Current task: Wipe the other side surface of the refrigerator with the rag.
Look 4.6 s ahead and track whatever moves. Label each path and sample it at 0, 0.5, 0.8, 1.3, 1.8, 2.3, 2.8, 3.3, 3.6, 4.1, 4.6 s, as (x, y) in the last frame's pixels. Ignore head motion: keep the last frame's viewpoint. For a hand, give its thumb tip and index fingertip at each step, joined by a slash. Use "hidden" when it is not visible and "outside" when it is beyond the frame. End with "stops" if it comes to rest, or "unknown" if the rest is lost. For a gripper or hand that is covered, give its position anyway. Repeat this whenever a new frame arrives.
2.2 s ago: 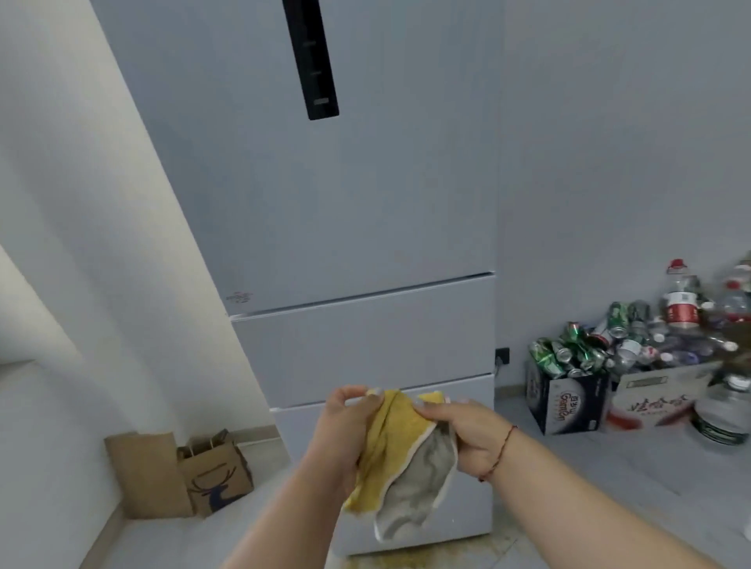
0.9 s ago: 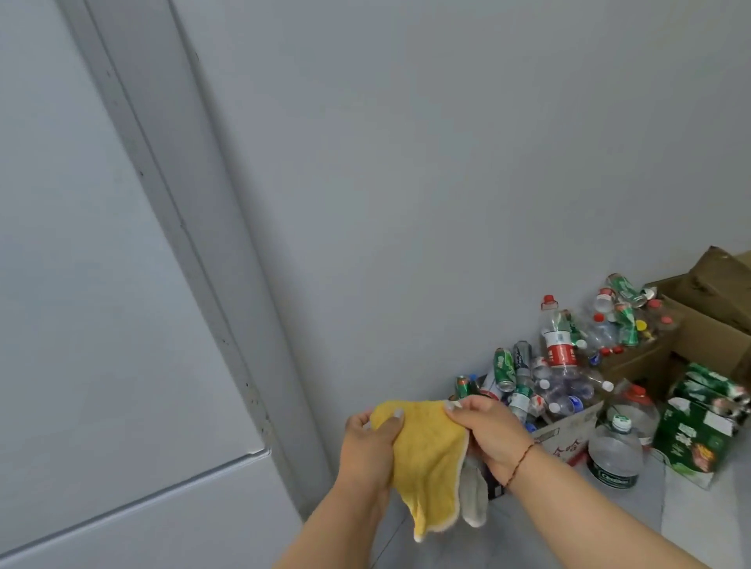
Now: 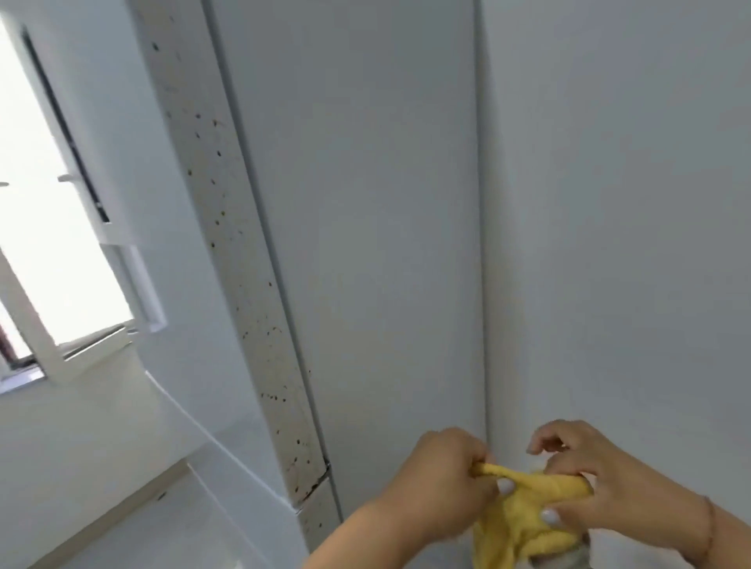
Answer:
yellow and grey rag: (528, 516) (464, 369) (261, 275) (159, 29) outside (261, 327) (213, 144) (289, 458) (275, 362) (303, 547) (314, 551)
left hand: (506, 475)/(493, 479) (360, 313)/(364, 321) (95, 205)/(141, 193) outside/(47, 37) outside/(60, 8) (42, 155)/(97, 148) (103, 223)/(154, 252) (228, 380)/(258, 396) (181, 364)/(223, 375) (242, 430)/(267, 450) (226, 427)/(256, 445)
right hand: (553, 514)/(550, 498) (488, 337)/(451, 311) (196, 341)/(226, 254) (88, 63)/outside outside (212, 359)/(218, 303) (172, 173)/(195, 105) (259, 499)/(295, 418) (233, 389)/(278, 329) (295, 555)/(342, 505) (317, 553)/(353, 508)

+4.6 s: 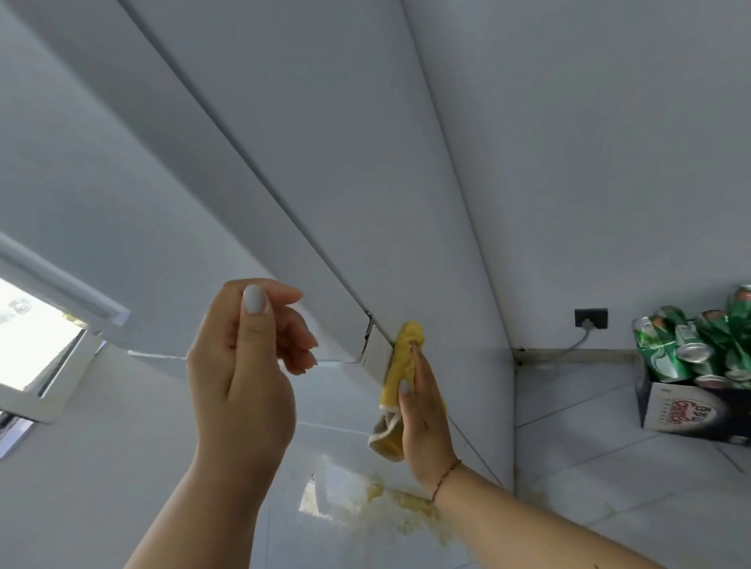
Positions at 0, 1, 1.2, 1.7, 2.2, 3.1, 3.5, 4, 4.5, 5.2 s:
yellow and grey rag: (399, 385) (415, 414) (350, 338) (420, 418) (402, 406) (504, 480) (535, 478) (513, 442) (410, 398) (473, 474)
left hand: (252, 294)/(298, 302) (281, 310)/(330, 317) (264, 318)/(318, 327) (290, 352)/(341, 365) (314, 363)/(358, 380) (447, 459)/(459, 480) (514, 476)/(500, 492) (470, 494)/(477, 494) (447, 499)/(460, 498) (434, 485)/(442, 474)
right hand: (405, 382)/(413, 340) (406, 416)/(418, 374) (348, 351)/(347, 296) (417, 423)/(417, 382) (405, 406)/(407, 363) (523, 443)/(496, 454) (557, 443)/(543, 446) (541, 405)/(512, 409) (418, 421)/(411, 377) (476, 488)/(474, 457)

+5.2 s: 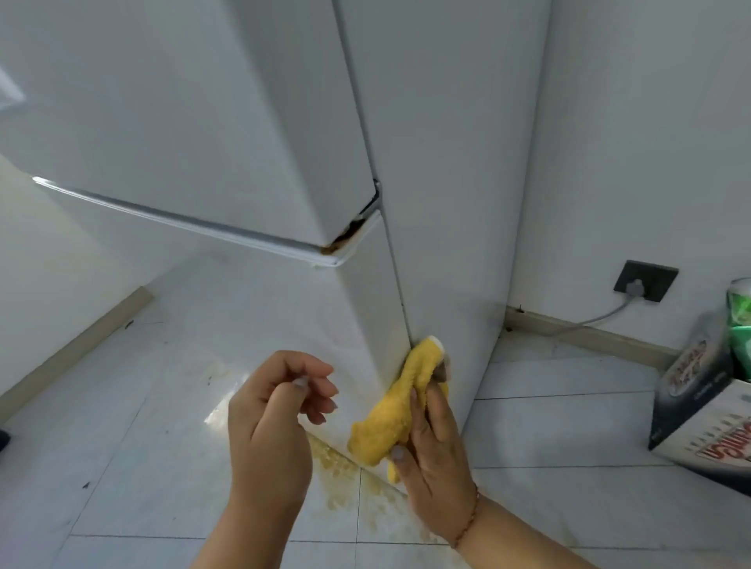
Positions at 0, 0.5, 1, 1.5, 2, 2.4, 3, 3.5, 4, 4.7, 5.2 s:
yellow and grey rag: (399, 405) (383, 349) (429, 457) (429, 491) (437, 491) (427, 502) (391, 445) (488, 48) hidden hidden hidden
left hand: (303, 389)/(332, 376) (307, 414)/(336, 409) (378, 472)/(407, 471) (404, 496)/(430, 495) (396, 504)/(421, 502) (397, 491)/(424, 488) (321, 430)/(376, 432) unknown
right hand: (394, 433)/(413, 375) (357, 381)/(395, 336) (413, 470)/(439, 436) (432, 465)/(435, 464) (438, 475)/(433, 478) (441, 479)/(437, 498) (408, 415)/(392, 419) (552, 86)/outside unknown

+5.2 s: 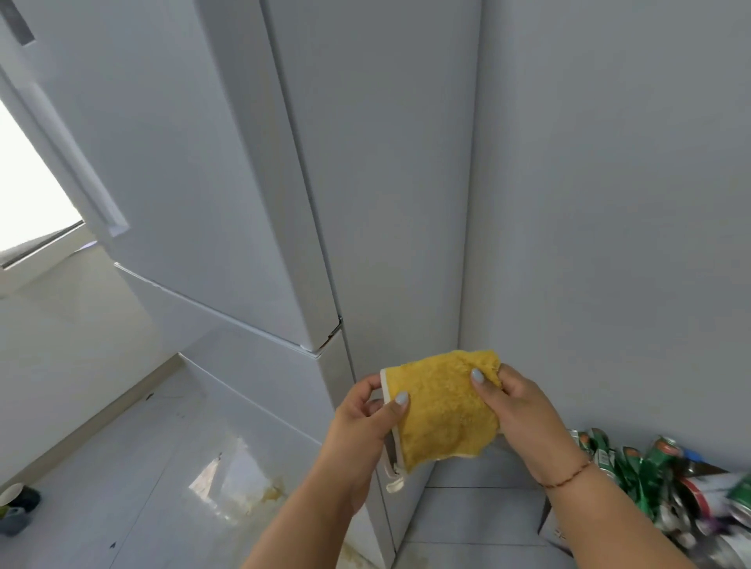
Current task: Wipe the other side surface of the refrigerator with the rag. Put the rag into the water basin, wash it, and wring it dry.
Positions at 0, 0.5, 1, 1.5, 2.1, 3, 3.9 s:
yellow and grey rag: (440, 408) (297, 417) outside outside outside outside outside
left hand: (407, 401)/(404, 387) (264, 430)/(281, 363) outside outside outside outside outside
right hand: (468, 366)/(461, 379) (340, 387)/(350, 375) outside outside outside outside outside

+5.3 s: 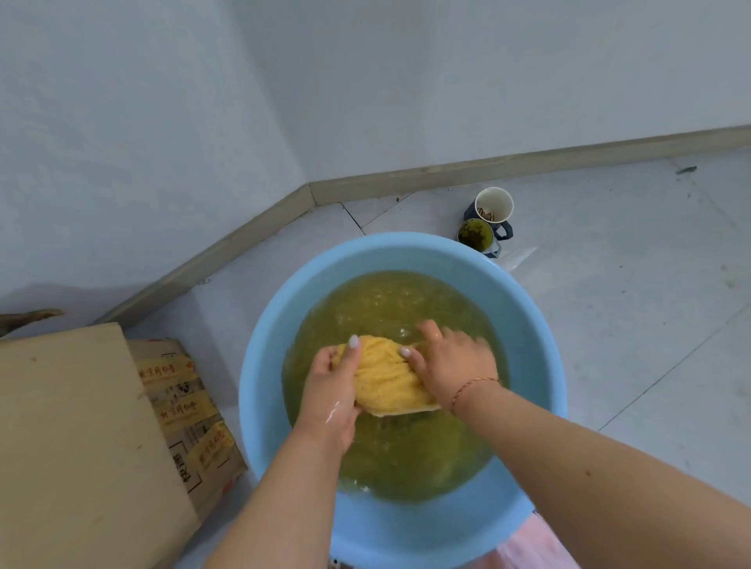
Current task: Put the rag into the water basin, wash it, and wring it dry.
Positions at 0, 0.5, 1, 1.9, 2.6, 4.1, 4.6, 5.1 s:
yellow and grey rag: (385, 375) (343, 387) (381, 380) (394, 351) (416, 393) (453, 436) (423, 412) (421, 389)
left hand: (355, 335)/(358, 340) (344, 343)/(367, 343) (335, 340)/(362, 338) (389, 348)/(387, 316) (370, 312)/(416, 303) (484, 327)/(430, 352) (401, 337)/(405, 368) (385, 221)/(459, 230)
right hand: (403, 341)/(417, 325) (336, 408)/(337, 410) (400, 332)/(418, 359) (442, 382)/(411, 347) unknown

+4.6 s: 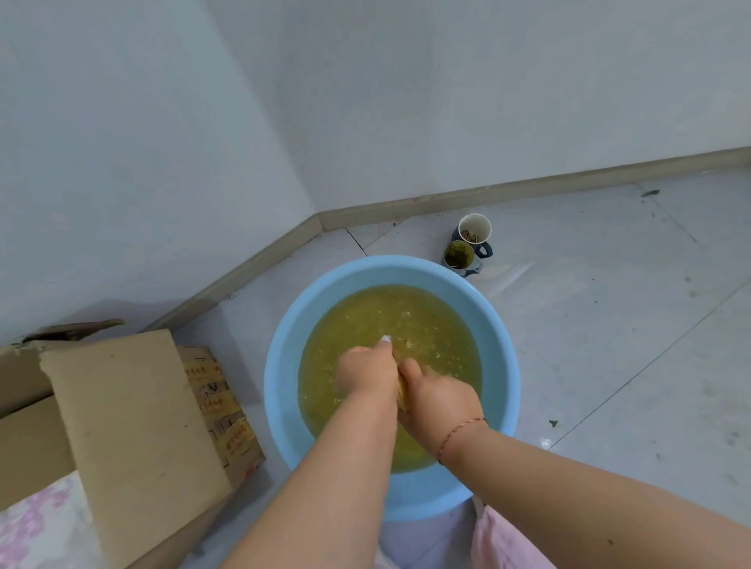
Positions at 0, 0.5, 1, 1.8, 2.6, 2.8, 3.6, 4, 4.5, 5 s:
yellow and grey rag: (400, 389) (384, 359) (400, 340) (410, 387) (455, 365) (463, 362) (431, 403) (447, 363) (521, 286) (481, 314)
left hand: (384, 335)/(386, 357) (359, 256)/(410, 259) (427, 250)/(395, 288) (393, 343)/(399, 356) (412, 342)/(417, 305) (417, 319)/(423, 304) (427, 352)/(441, 360) (406, 315)/(407, 342) (497, 258)/(494, 253) (435, 308)/(449, 299)

